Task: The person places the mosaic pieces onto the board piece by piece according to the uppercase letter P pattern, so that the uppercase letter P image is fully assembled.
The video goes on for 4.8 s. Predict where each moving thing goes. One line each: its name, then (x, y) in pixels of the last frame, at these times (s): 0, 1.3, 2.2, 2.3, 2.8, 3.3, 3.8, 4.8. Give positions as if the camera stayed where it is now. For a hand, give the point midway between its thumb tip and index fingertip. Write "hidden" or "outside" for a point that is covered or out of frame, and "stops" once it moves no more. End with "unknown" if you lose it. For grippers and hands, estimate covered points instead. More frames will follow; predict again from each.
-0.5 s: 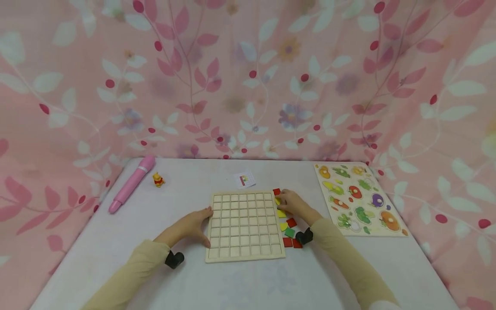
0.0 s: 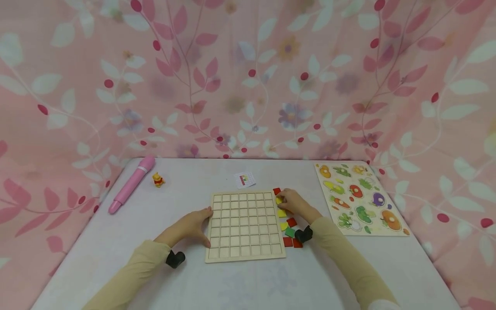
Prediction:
yellow square mosaic tile: (279, 201) (285, 200) (283, 200) (282, 199) (276, 199) (268, 199) (261, 200) (254, 202)
right hand: (276, 202) (283, 204) (281, 202) (280, 202) (275, 200) (266, 201) (259, 201) (252, 202)

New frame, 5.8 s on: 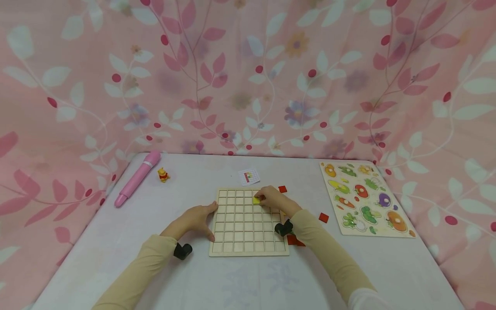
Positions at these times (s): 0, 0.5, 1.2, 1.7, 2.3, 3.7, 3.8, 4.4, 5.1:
orange square mosaic tile: (295, 209) (295, 209) (295, 209) (295, 209) (297, 208) (296, 204) (294, 204) (289, 197) (267, 192)
right hand: (255, 201) (261, 193) (282, 191) (290, 198) (293, 208) (291, 206) (290, 206) (288, 199) (266, 194)

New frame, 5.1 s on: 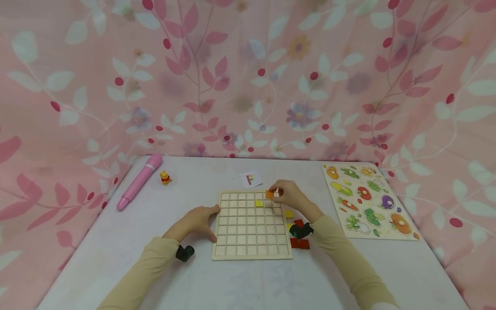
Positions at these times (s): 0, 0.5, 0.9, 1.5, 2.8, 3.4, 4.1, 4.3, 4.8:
orange square mosaic tile: (270, 195) (257, 198) (253, 203) stops
right hand: (268, 196) (255, 199) (251, 203) (249, 205) (267, 190) (279, 189) (280, 191) (280, 193) (281, 195)

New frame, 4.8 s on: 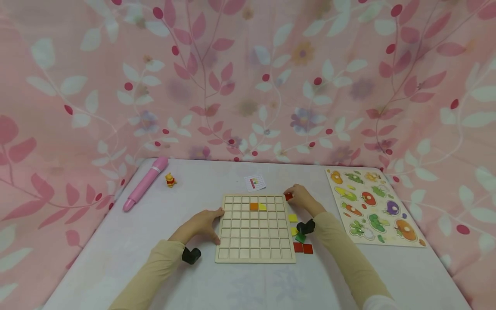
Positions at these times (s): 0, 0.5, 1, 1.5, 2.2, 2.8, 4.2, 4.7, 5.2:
red square mosaic tile: (288, 196) (291, 196) (286, 195) (279, 196) (269, 199) (256, 198) (246, 206) stops
right hand: (285, 199) (289, 197) (283, 197) (275, 196) (266, 200) (253, 201) (243, 208) stops

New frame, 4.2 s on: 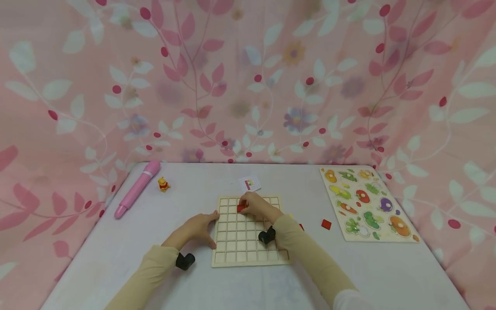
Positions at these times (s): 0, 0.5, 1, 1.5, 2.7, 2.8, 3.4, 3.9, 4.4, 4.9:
red square mosaic tile: (326, 225) (326, 225) (326, 225) (326, 225) (326, 224) (326, 224) (326, 225) (325, 224) (321, 220) (314, 212)
right hand: (238, 210) (238, 210) (241, 210) (263, 209) (324, 223) (325, 224) (326, 227) (322, 228) (319, 223) (311, 215)

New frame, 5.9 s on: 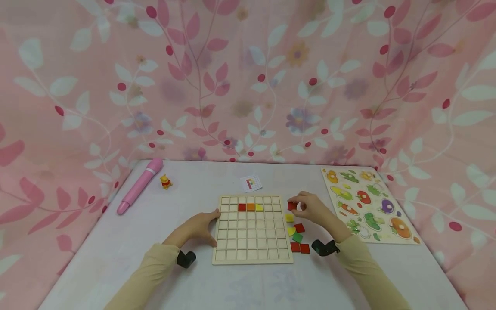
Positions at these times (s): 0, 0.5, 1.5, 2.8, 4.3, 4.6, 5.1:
red square mosaic tile: (292, 206) (276, 207) (249, 214) (242, 215) stops
right hand: (289, 209) (273, 209) (245, 216) (239, 217) (260, 203) (275, 200) (292, 211)

